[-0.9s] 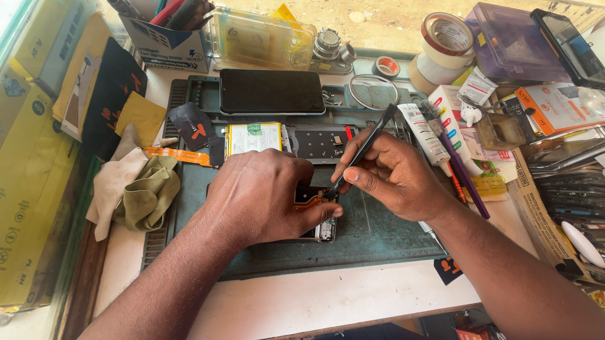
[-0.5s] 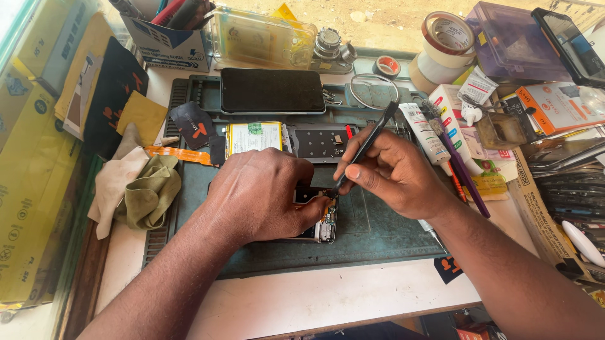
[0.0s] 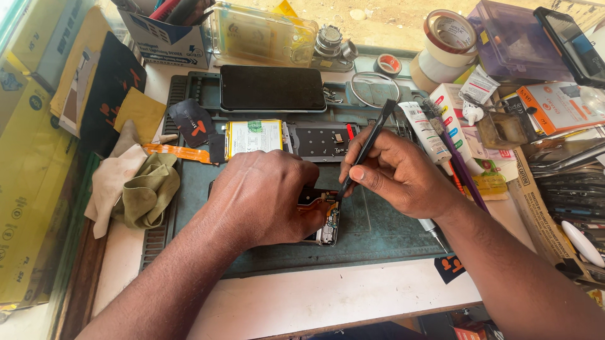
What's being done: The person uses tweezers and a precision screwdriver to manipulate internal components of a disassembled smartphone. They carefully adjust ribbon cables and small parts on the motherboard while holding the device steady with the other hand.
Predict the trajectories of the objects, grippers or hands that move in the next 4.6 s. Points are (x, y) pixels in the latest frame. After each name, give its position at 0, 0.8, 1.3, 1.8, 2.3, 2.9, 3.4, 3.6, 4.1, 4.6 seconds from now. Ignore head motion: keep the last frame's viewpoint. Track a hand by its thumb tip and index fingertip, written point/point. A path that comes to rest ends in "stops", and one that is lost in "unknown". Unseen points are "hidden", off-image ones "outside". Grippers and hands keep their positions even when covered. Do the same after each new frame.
black pry tool: (367, 149) (352, 157) (365, 147) (367, 152) (367, 147) (368, 151) (374, 161) (373, 156) (369, 152) (364, 146)
right hand: (356, 172)/(350, 163) (347, 183)/(340, 171) (352, 176)/(357, 165) (345, 180)/(355, 169) (345, 177)/(350, 170) (348, 177)/(353, 168) (347, 188)/(354, 175) (348, 186)/(353, 176) (346, 178)/(348, 175) (347, 169)/(346, 167)

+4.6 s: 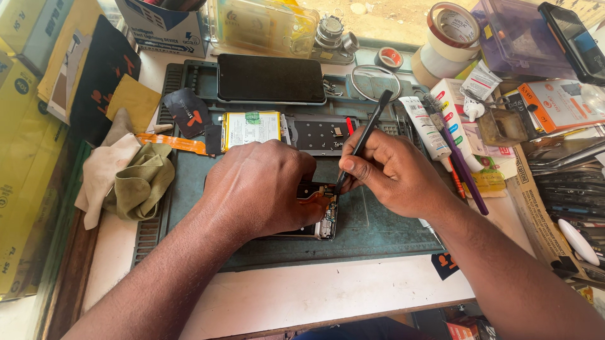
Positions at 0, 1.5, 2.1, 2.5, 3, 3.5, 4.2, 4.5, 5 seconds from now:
black pry tool: (363, 141) (358, 142) (357, 145) (357, 147) (360, 144) (362, 151) (355, 157) (355, 155) (359, 147)
left hand: (318, 212)/(291, 193) (318, 209)/(293, 192) (323, 224)/(299, 186) (324, 217)/(293, 188) (310, 206)/(289, 193) (307, 208)/(292, 191) (314, 207)/(292, 196) (315, 202)/(291, 194) (312, 202)/(292, 195)
right hand: (346, 164)/(344, 163) (344, 164)/(340, 163) (344, 165)/(340, 165) (344, 170)/(339, 167) (343, 167)/(342, 166) (349, 169)/(347, 175) (344, 177)/(340, 183) (344, 175)/(339, 182) (342, 173)/(340, 170)

